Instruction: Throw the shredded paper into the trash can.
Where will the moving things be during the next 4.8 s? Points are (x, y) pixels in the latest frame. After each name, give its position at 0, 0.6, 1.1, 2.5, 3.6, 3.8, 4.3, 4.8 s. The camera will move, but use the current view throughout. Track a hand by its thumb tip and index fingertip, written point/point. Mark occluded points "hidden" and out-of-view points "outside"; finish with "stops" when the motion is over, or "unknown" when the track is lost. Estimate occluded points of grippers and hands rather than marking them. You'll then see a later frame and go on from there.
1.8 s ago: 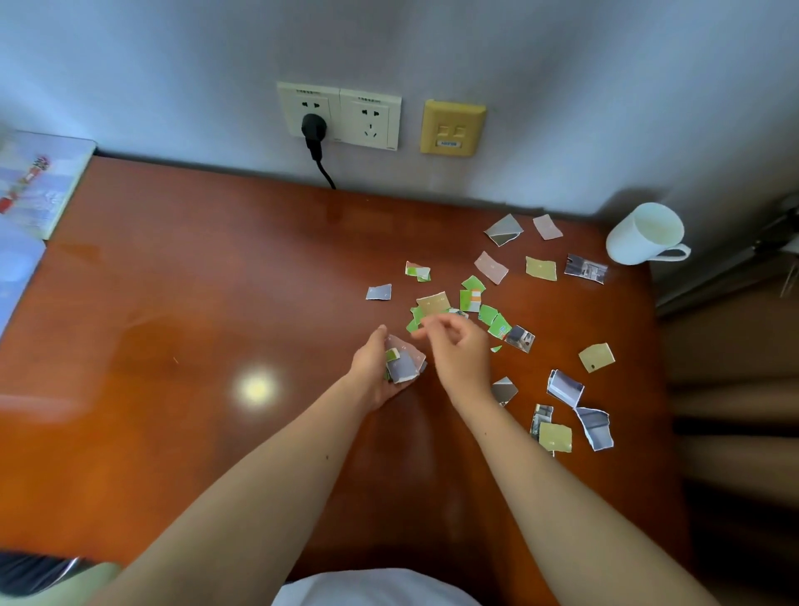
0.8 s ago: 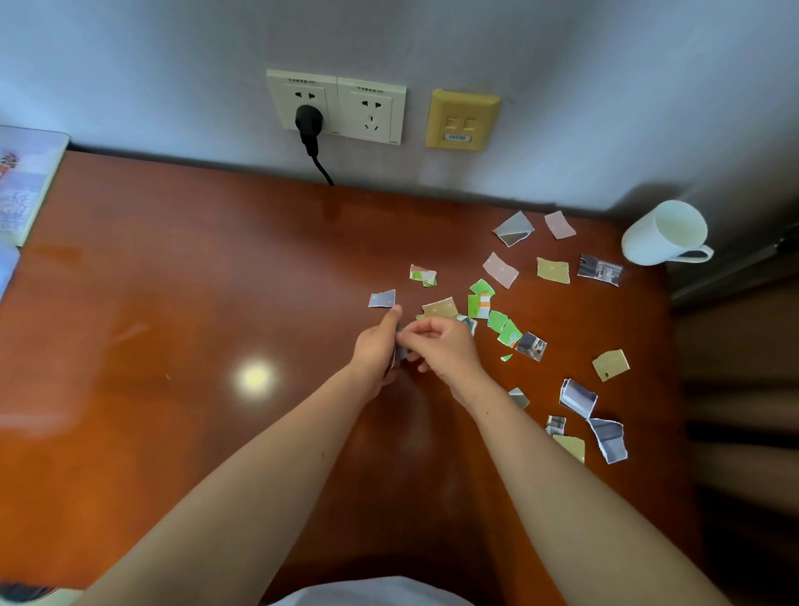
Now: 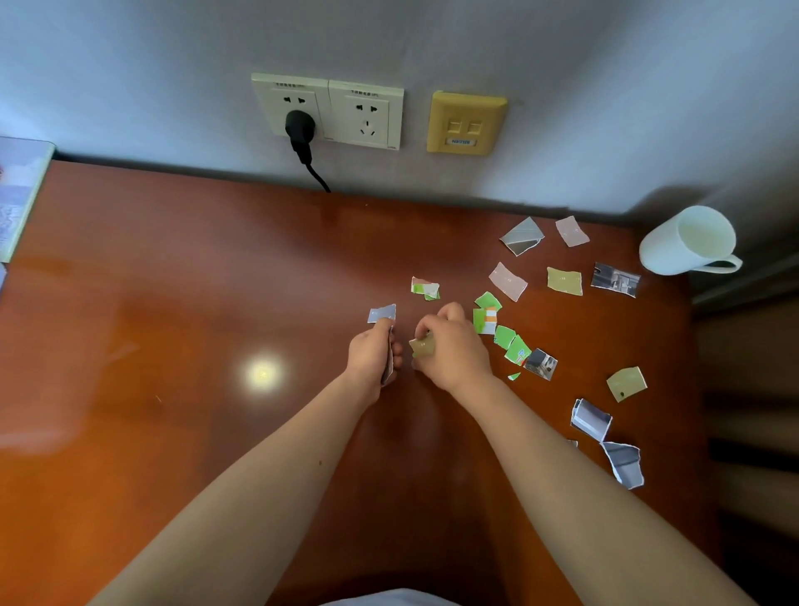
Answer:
stack of paper scraps: (390, 356) (390, 363) (391, 366) (397, 377) (416, 392) (416, 391) stops
tan paper scrap: (422, 346) (427, 343) (432, 348) hidden (487, 364) hidden hidden hidden
small green paper scrap: hidden hidden (422, 350) (439, 329) (450, 365) (453, 365) (449, 369) (439, 349)
left hand: (395, 327)/(391, 339) (395, 329)/(393, 341) (398, 332)/(393, 345) (402, 332)/(400, 343) (426, 350)/(443, 356) (443, 359)/(450, 348) (449, 362)/(437, 354) (438, 341)/(437, 365)
right hand: (416, 355)/(420, 339) (413, 355)/(427, 334) (425, 351)/(419, 344) (429, 327)/(431, 330) (476, 344)/(472, 353) (474, 338)/(476, 358) (465, 361)/(474, 345) (470, 349)/(479, 360)

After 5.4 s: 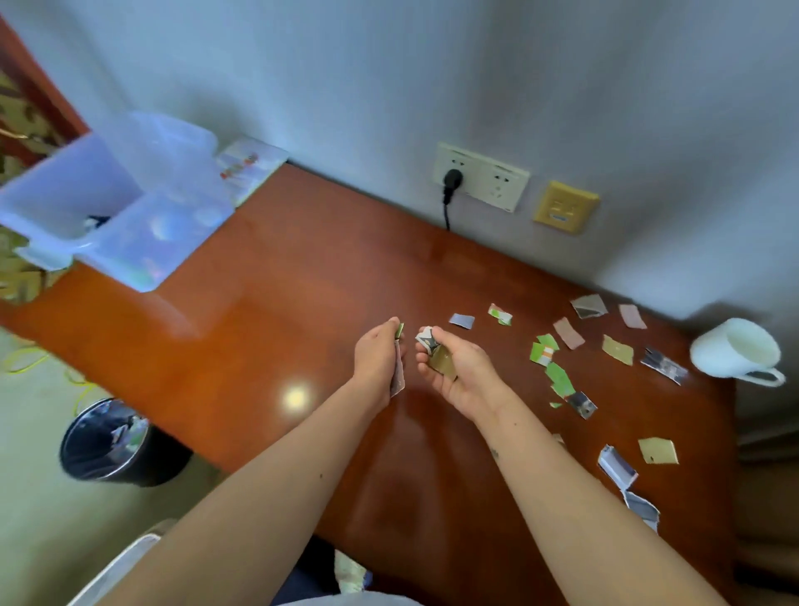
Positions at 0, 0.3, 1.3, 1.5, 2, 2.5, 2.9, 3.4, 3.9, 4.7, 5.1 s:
stack of paper scraps: (397, 369) (318, 355) (58, 407) (87, 431) (126, 439) (126, 439) (126, 439) (126, 439) hidden hidden hidden
tan paper scrap: (442, 362) (337, 338) outside (17, 381) hidden hidden hidden hidden hidden hidden hidden
small green paper scrap: (399, 331) (290, 320) hidden hidden hidden hidden hidden hidden hidden hidden hidden
white patterned paper scrap: (426, 339) (314, 321) outside (2, 380) hidden hidden hidden hidden hidden hidden hidden
left hand: (398, 324)/(399, 337) (290, 316)/(295, 329) outside outside (49, 440)/(71, 443) (21, 419)/(29, 414) outside (151, 347)/(162, 338) (345, 342)/(352, 342) (504, 427)/(512, 429) (575, 452)/(561, 451)
right hand: (429, 331)/(418, 333) (316, 315)/(307, 317) outside outside/(0, 384) (68, 401)/(88, 408) (24, 396)/(32, 401) (1, 375)/outside (186, 339)/(184, 326) (386, 365)/(393, 350) (558, 484)/(568, 473) (620, 500)/(632, 483)

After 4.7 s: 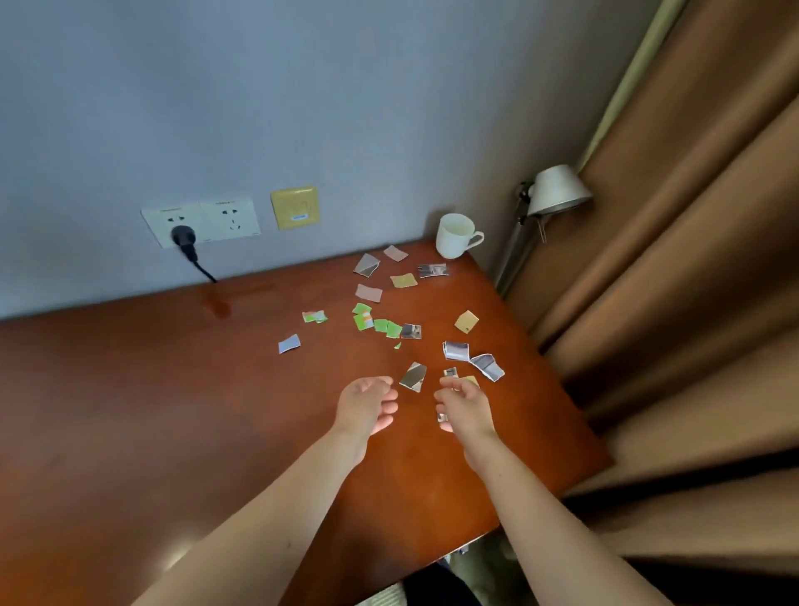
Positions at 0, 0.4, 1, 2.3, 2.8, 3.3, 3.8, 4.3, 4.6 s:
gray-brown paper scrap: (413, 376) (413, 376) (416, 371) (448, 405) (457, 377) (461, 385) (441, 342) (431, 324) (426, 321)
blue-gray paper scrap: (488, 366) (488, 366) (479, 359) (461, 379) (459, 349) (453, 349) (461, 325) (457, 324) (459, 314)
dark printed paper strip: (451, 374) (451, 374) (451, 374) hidden (469, 379) (472, 385) hidden hidden hidden
dark printed paper strip: (455, 410) (455, 410) (455, 410) (463, 410) (468, 392) (467, 395) (451, 353) (451, 334) (445, 328)
yellow paper scrap with dot: (466, 321) (466, 321) (466, 321) (466, 321) (466, 321) (466, 321) (466, 321) (461, 330) (458, 335)
left hand: (382, 385)/(388, 381) (433, 360)/(426, 367) (426, 375)/(404, 369) (450, 410)/(439, 401) (458, 383)/(448, 366) (459, 392)/(447, 371) (446, 345)/(431, 339) (438, 327)/(432, 329) (429, 329)/(431, 322)
right hand: (439, 387)/(439, 375) (474, 364)/(471, 348) (482, 366)/(471, 350) (459, 390)/(464, 385) (461, 355)/(463, 348) (460, 354)/(451, 339) (457, 332)/(458, 329) (460, 327)/(454, 317) (456, 315)/(449, 309)

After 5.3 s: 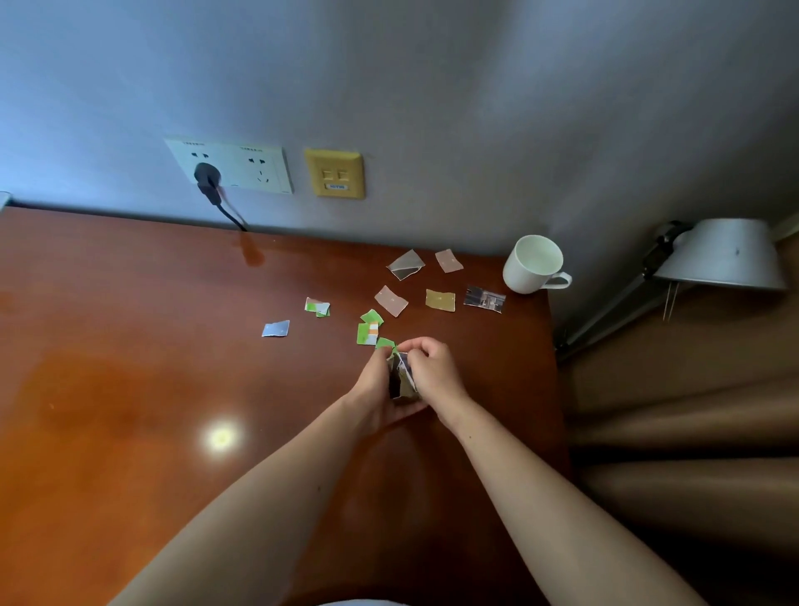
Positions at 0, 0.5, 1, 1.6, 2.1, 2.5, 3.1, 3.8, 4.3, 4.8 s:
gray-brown paper scrap: (398, 379) (376, 367) (370, 344) (383, 346) (369, 347) (361, 352) (386, 375) (389, 384) (390, 384) (367, 379)
dark photo paper scrap: (413, 368) (413, 368) (411, 366) (409, 368) (402, 362) (395, 368) (412, 359) (432, 379) (426, 377) (421, 371)
green paper scrap: (396, 358) (396, 358) (396, 358) (395, 360) (393, 362) (398, 361) (400, 359) (416, 383) (410, 383) (400, 378)
left hand: (395, 351)/(423, 361) (373, 324)/(392, 356) (376, 350)/(377, 336) (379, 348)/(378, 334) (375, 346)/(365, 346) (365, 350)/(362, 354) (393, 373)/(380, 373) (386, 381)/(382, 374) (383, 382)/(381, 375) (377, 374)/(372, 385)
right hand: (413, 353)/(397, 350) (421, 352)/(415, 332) (411, 370)/(412, 346) (407, 369)/(410, 364) (395, 369)/(395, 367) (393, 366)/(390, 366) (404, 363)/(404, 359) (419, 386)/(423, 378) (411, 387)/(415, 379) (404, 381)/(410, 372)

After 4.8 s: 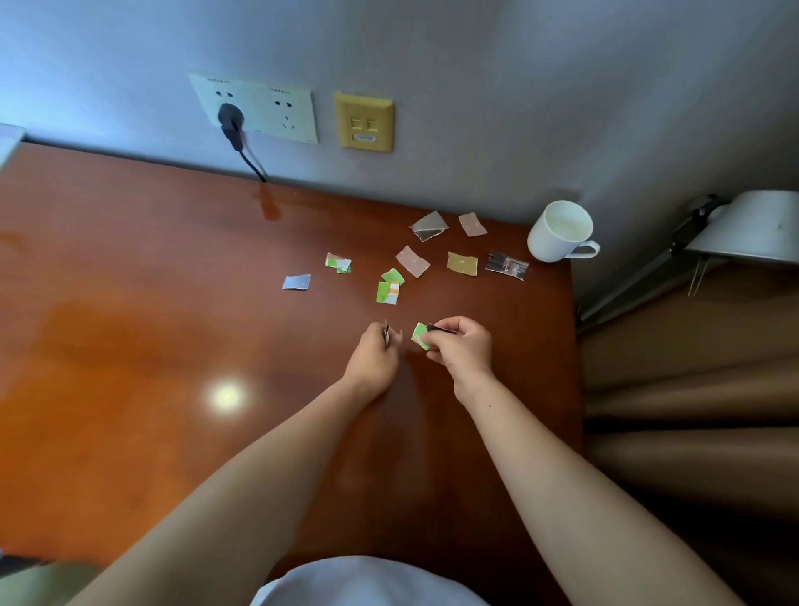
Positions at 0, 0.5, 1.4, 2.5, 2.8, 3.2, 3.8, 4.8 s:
gray-brown paper scrap: (387, 335) (217, 358) outside hidden hidden hidden hidden hidden
dark photo paper scrap: (442, 330) (282, 337) outside hidden hidden hidden hidden hidden
green paper scrap: (422, 335) (261, 351) outside hidden hidden hidden hidden hidden
left hand: (397, 330)/(392, 342) (241, 363)/(252, 346) outside outside outside outside outside (260, 279)/(267, 271)
right hand: (425, 338)/(433, 330) (267, 356)/(270, 342) outside outside outside outside outside (314, 290)/(316, 275)

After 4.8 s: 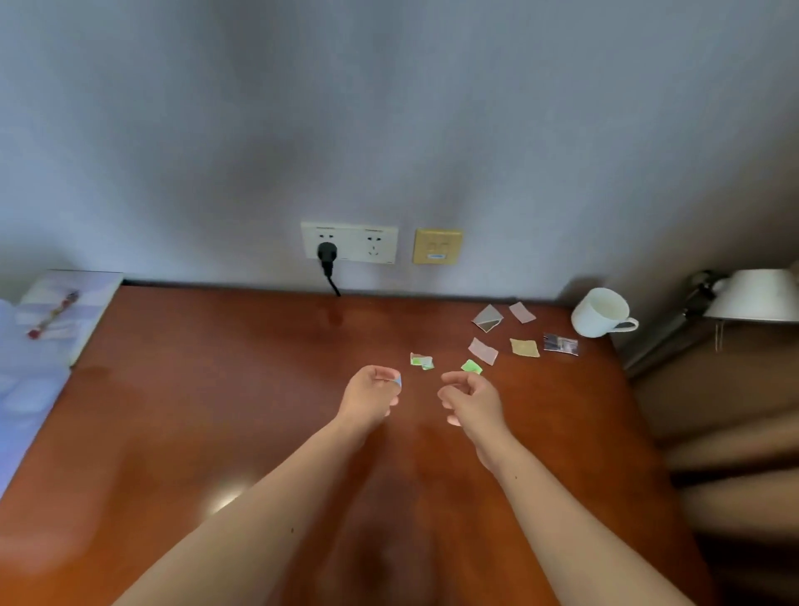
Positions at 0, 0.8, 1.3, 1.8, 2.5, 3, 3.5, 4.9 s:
light blue paper scrap: (396, 382) (393, 379) (403, 355) (424, 364) (455, 377) (450, 375) hidden hidden
left hand: (390, 389)/(396, 381) (395, 377)/(391, 375) (403, 352)/(408, 355) (454, 355)/(452, 361) (442, 350)/(453, 362) (436, 348)/(447, 361) (460, 338)/(469, 357) (522, 322)/(518, 332)
right hand: (443, 392)/(441, 379) (425, 360)/(426, 351) (429, 357)/(434, 354) (471, 374)/(475, 357) (470, 386)/(470, 368) (462, 379)/(466, 374) (474, 361)/(469, 361) (545, 346)/(543, 323)

